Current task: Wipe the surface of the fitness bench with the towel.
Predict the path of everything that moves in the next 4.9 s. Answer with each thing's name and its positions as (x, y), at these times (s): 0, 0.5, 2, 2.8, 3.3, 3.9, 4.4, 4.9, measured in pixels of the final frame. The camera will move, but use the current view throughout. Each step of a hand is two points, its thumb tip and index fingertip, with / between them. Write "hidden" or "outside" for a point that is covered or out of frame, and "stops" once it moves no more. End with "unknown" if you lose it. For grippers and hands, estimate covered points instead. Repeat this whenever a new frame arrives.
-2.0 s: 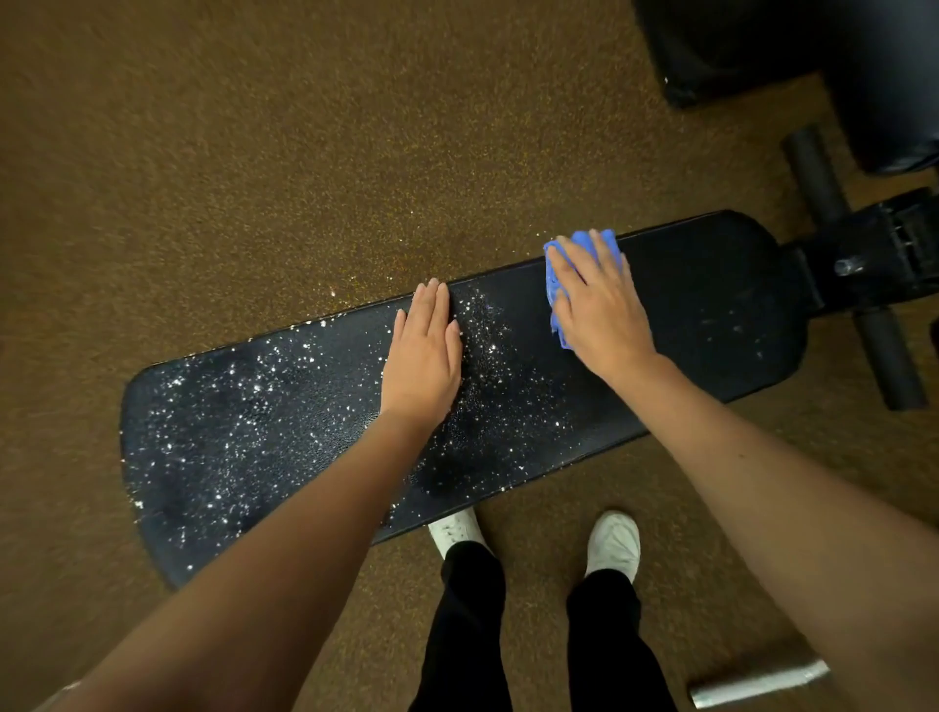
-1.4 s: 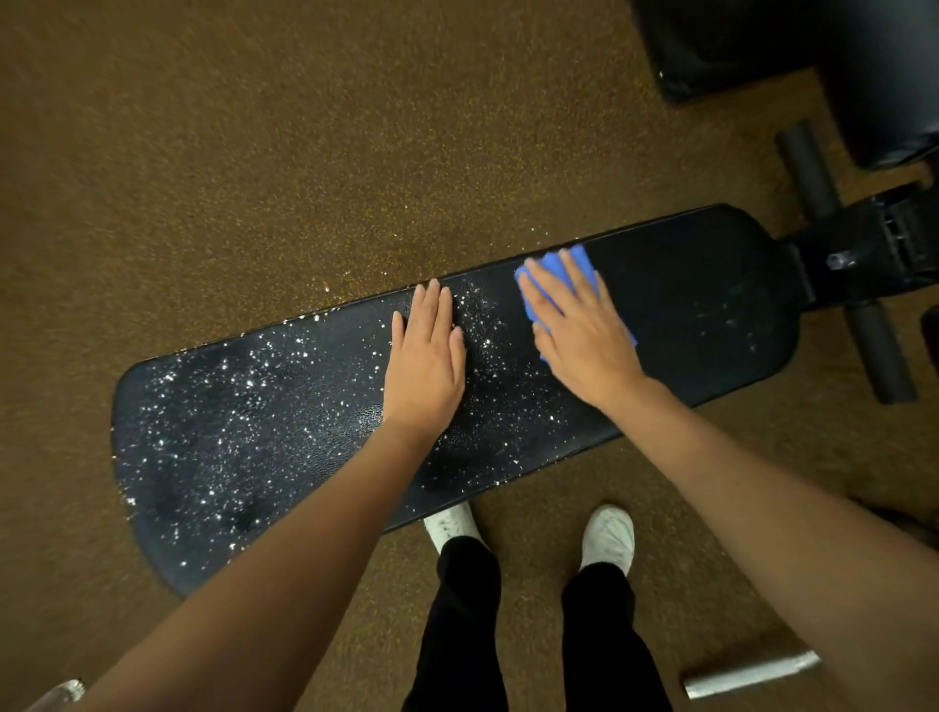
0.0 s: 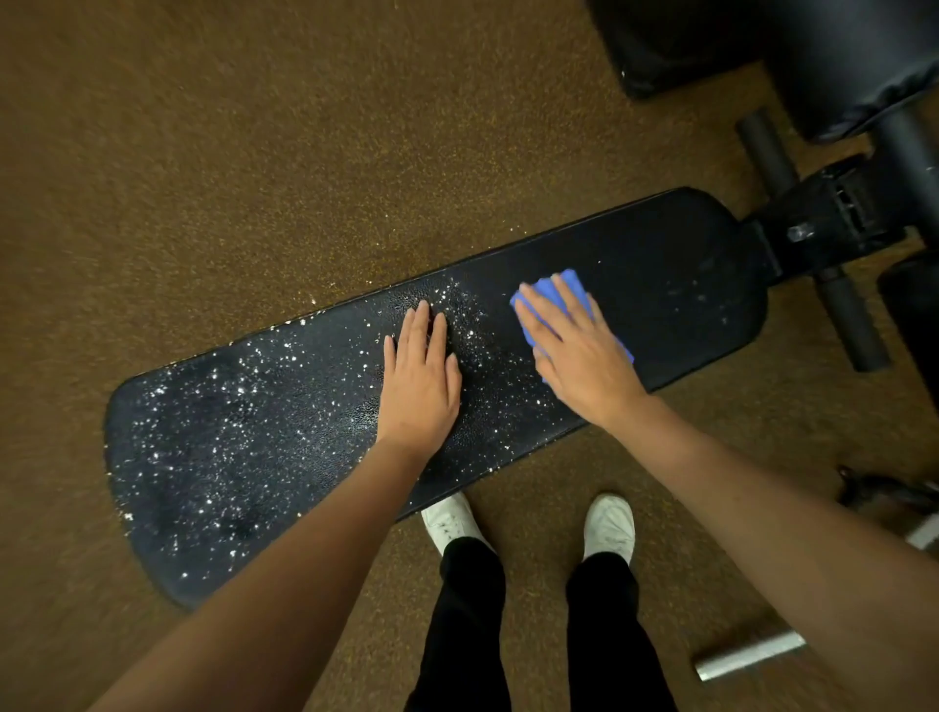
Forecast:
folded blue towel: (569, 326) (613, 289) (575, 370) (587, 387) (556, 370) (526, 325) (502, 299) (468, 292)
left hand: (449, 352)/(437, 312) (448, 355)/(436, 315) (457, 377)/(441, 340) (436, 400)/(413, 356) (412, 395)/(393, 356) (404, 371)/(385, 332) (383, 359)/(364, 328) (384, 362)/(368, 332)
right hand: (539, 350)/(522, 305) (576, 294)/(584, 255) (543, 391)/(531, 342) (560, 397)/(558, 345) (530, 382)/(533, 331) (494, 335)/(498, 287) (469, 306)/(476, 264) (434, 307)/(436, 268)

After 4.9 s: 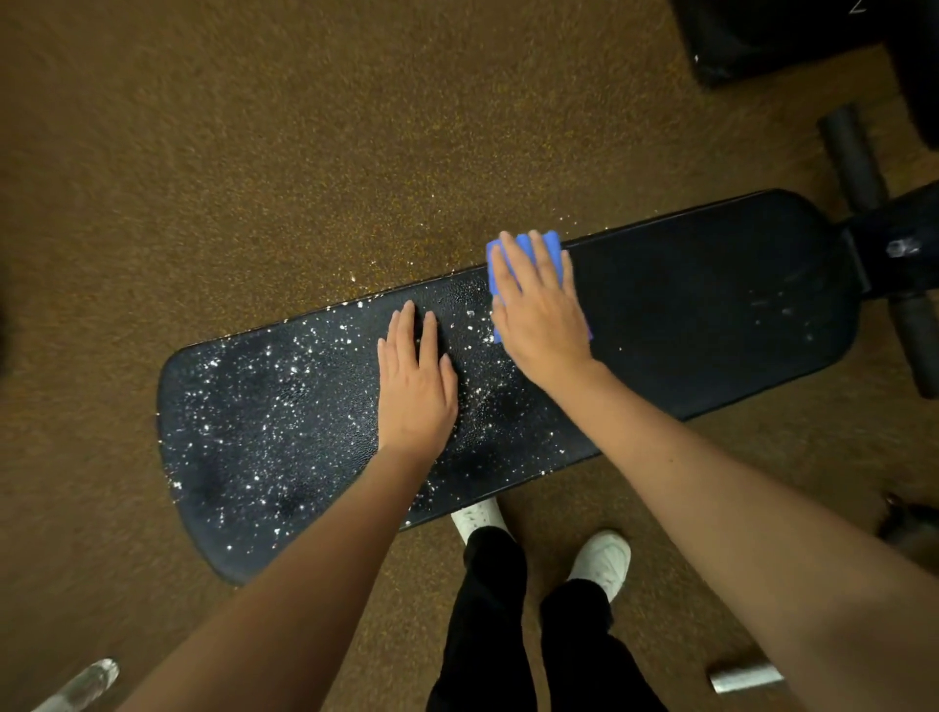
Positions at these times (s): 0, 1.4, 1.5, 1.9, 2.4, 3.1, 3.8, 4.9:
folded blue towel: (534, 286) (546, 321) (562, 353) (649, 379) (615, 340) (541, 314) (619, 384) (589, 389)
left hand: (443, 353)/(425, 320) (439, 356)/(424, 316) (440, 355)/(424, 315) (444, 355)/(425, 314) (446, 356)/(425, 316) (444, 357)/(426, 316) (448, 367)/(431, 326) (444, 375)/(426, 334)
right hand: (499, 300)/(501, 258) (522, 343)/(507, 295) (539, 376)/(522, 325) (615, 390)/(622, 335) (584, 350)/(588, 299) (525, 343)/(502, 301) (595, 401)/(588, 347) (554, 397)/(567, 340)

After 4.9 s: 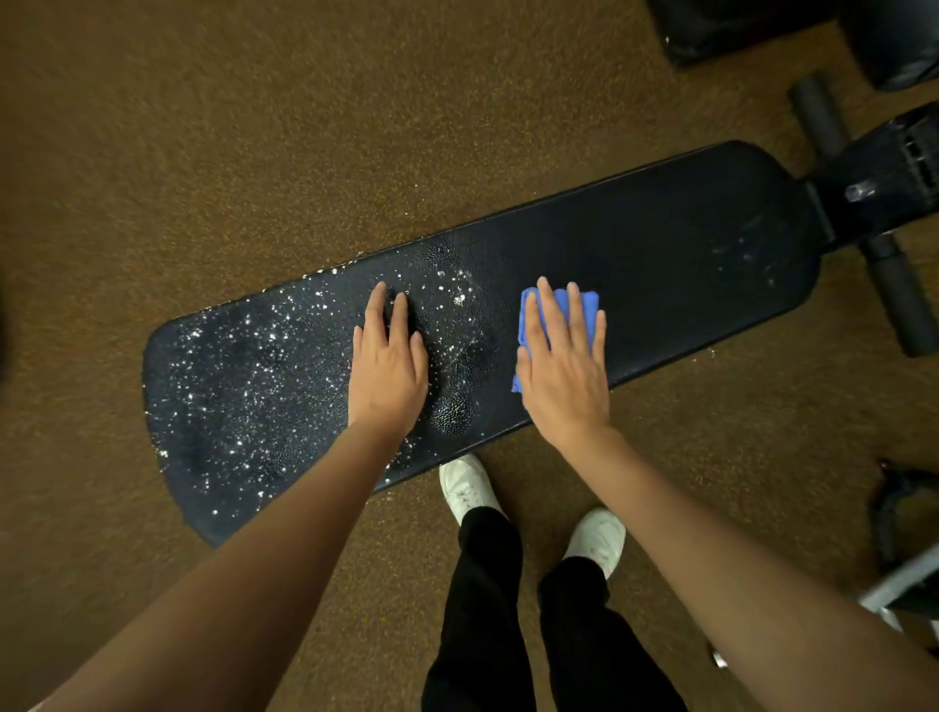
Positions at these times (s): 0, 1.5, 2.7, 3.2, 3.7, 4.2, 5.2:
folded blue towel: (559, 342) (472, 261) (446, 293) (438, 270) (443, 297) (431, 310) (456, 327)
left hand: (416, 332)/(399, 295) (389, 332)/(377, 299) (468, 287)/(460, 252) (459, 252)/(452, 210) (470, 290)/(472, 252) (459, 302)/(460, 268) (486, 326)/(494, 290)
right hand: (525, 351)/(536, 296) (441, 266)/(437, 220) (536, 307)/(544, 254) (534, 315)/(544, 254) (533, 317)/(544, 252) (534, 316)/(543, 253) (546, 327)/(547, 272)

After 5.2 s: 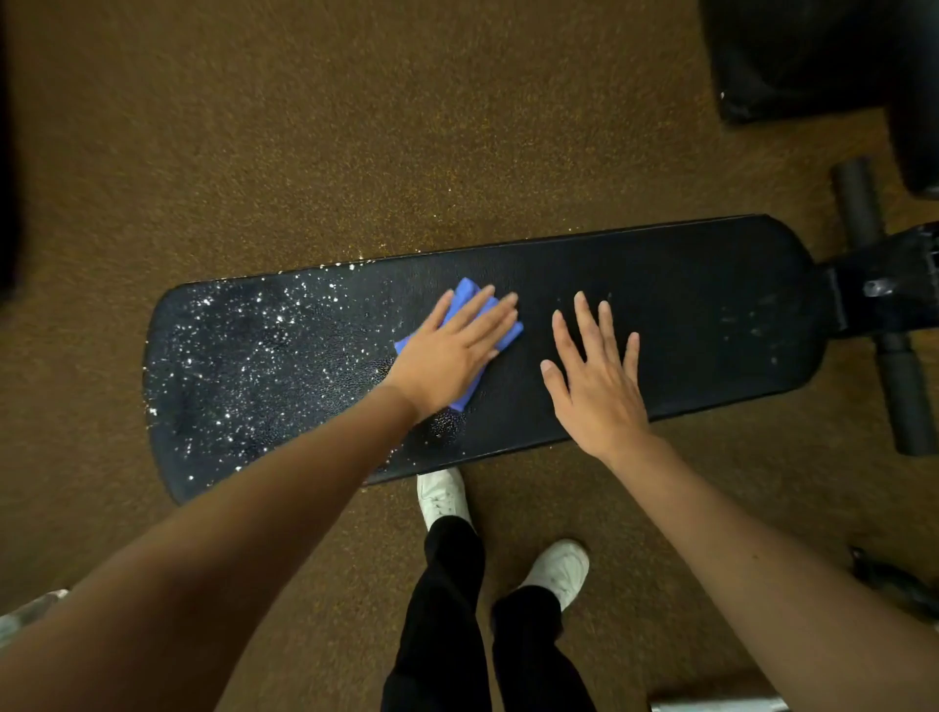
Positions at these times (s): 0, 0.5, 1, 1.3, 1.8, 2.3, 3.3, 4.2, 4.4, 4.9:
folded blue towel: (459, 344) (463, 369) (439, 394) (487, 418) (469, 413) (443, 413) (414, 364) (409, 291) (398, 287) (406, 287)
left hand: (488, 349)/(503, 314) (494, 370)/(504, 332) (473, 390)/(477, 350) (519, 405)/(510, 363) (500, 394)/(481, 356) (470, 392)/(453, 354) (447, 358)/(445, 320) (434, 273)/(431, 237) (425, 263)/(423, 244) (435, 266)/(435, 248)
right hand: (546, 362)/(558, 309) (550, 377)/(564, 324) (553, 380)/(566, 330) (552, 382)/(565, 331) (522, 391)/(528, 337) (515, 403)/(515, 342) (492, 382)/(494, 323) (474, 359)/(483, 299) (472, 356)/(480, 296) (454, 351)/(463, 291)

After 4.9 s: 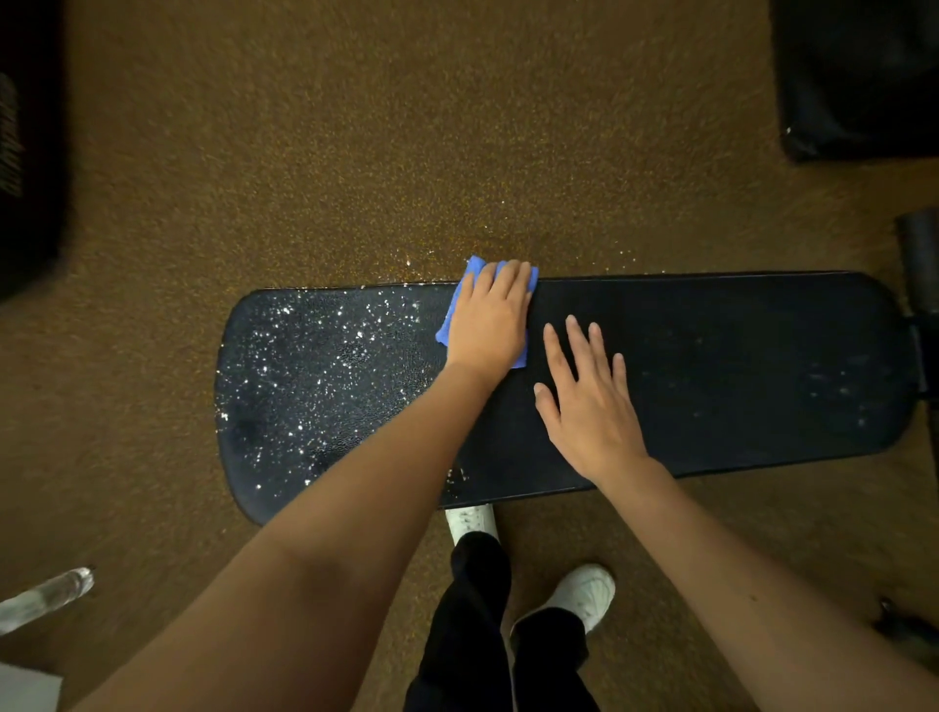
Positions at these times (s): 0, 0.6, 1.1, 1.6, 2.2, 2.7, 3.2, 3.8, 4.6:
folded blue towel: (487, 313) (460, 323) (454, 319) (445, 319) (445, 325) (444, 337) (456, 362) (425, 380) (435, 427)
left hand: (523, 296)/(519, 275) (486, 319)/(489, 285) (480, 306)/(483, 268) (471, 309)/(471, 285) (487, 318)/(482, 292) (474, 324)/(471, 287) (482, 349)/(476, 310) (443, 358)/(422, 325) (464, 412)/(454, 373)
right hand: (538, 384)/(551, 324) (541, 379)/(555, 320) (538, 379)/(552, 319) (536, 376)/(551, 319) (525, 392)/(536, 338) (536, 392)/(537, 338) (541, 393)/(542, 336) (543, 413)/(539, 355) (538, 419)/(533, 362)

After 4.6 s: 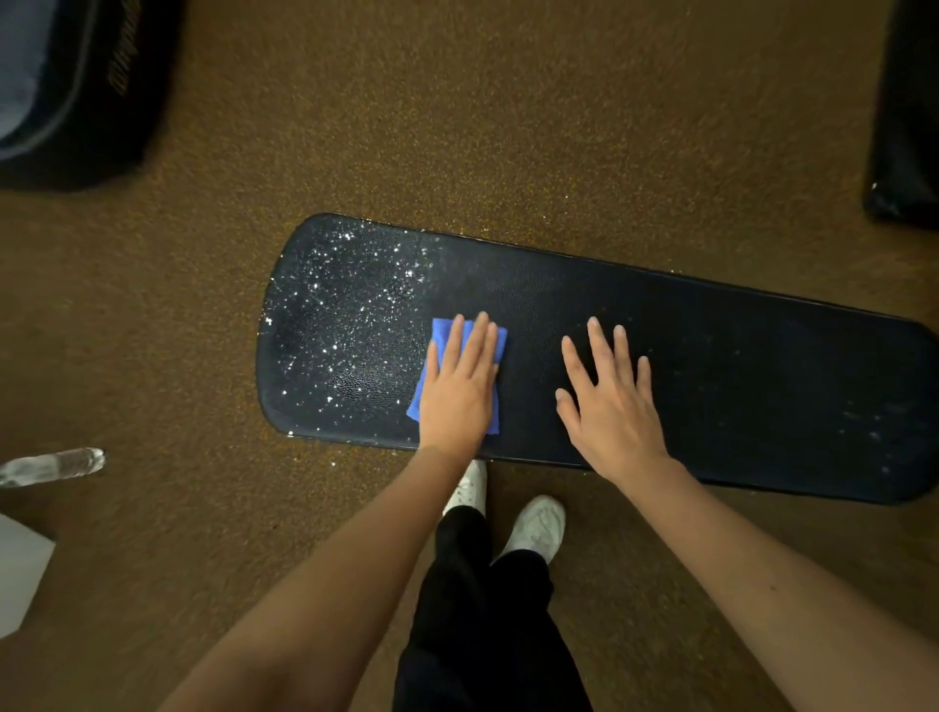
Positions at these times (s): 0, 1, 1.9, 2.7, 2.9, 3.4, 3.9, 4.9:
folded blue towel: (459, 376) (472, 417) (416, 419) (475, 421) (451, 406) (435, 370) (451, 326) (492, 274)
left hand: (491, 368)/(489, 330) (474, 385)/(482, 356) (349, 330)/(370, 297) (335, 327)/(351, 294) (346, 328)/(355, 291) (317, 298)/(322, 260) (329, 304)/(333, 267) (349, 287)/(352, 254)
right hand: (560, 390)/(568, 335) (491, 436)/(516, 378) (386, 419)/(408, 372) (444, 409)/(485, 372) (420, 400)/(449, 354) (408, 367)/(430, 312) (425, 319)/(448, 269) (472, 258)/(495, 224)

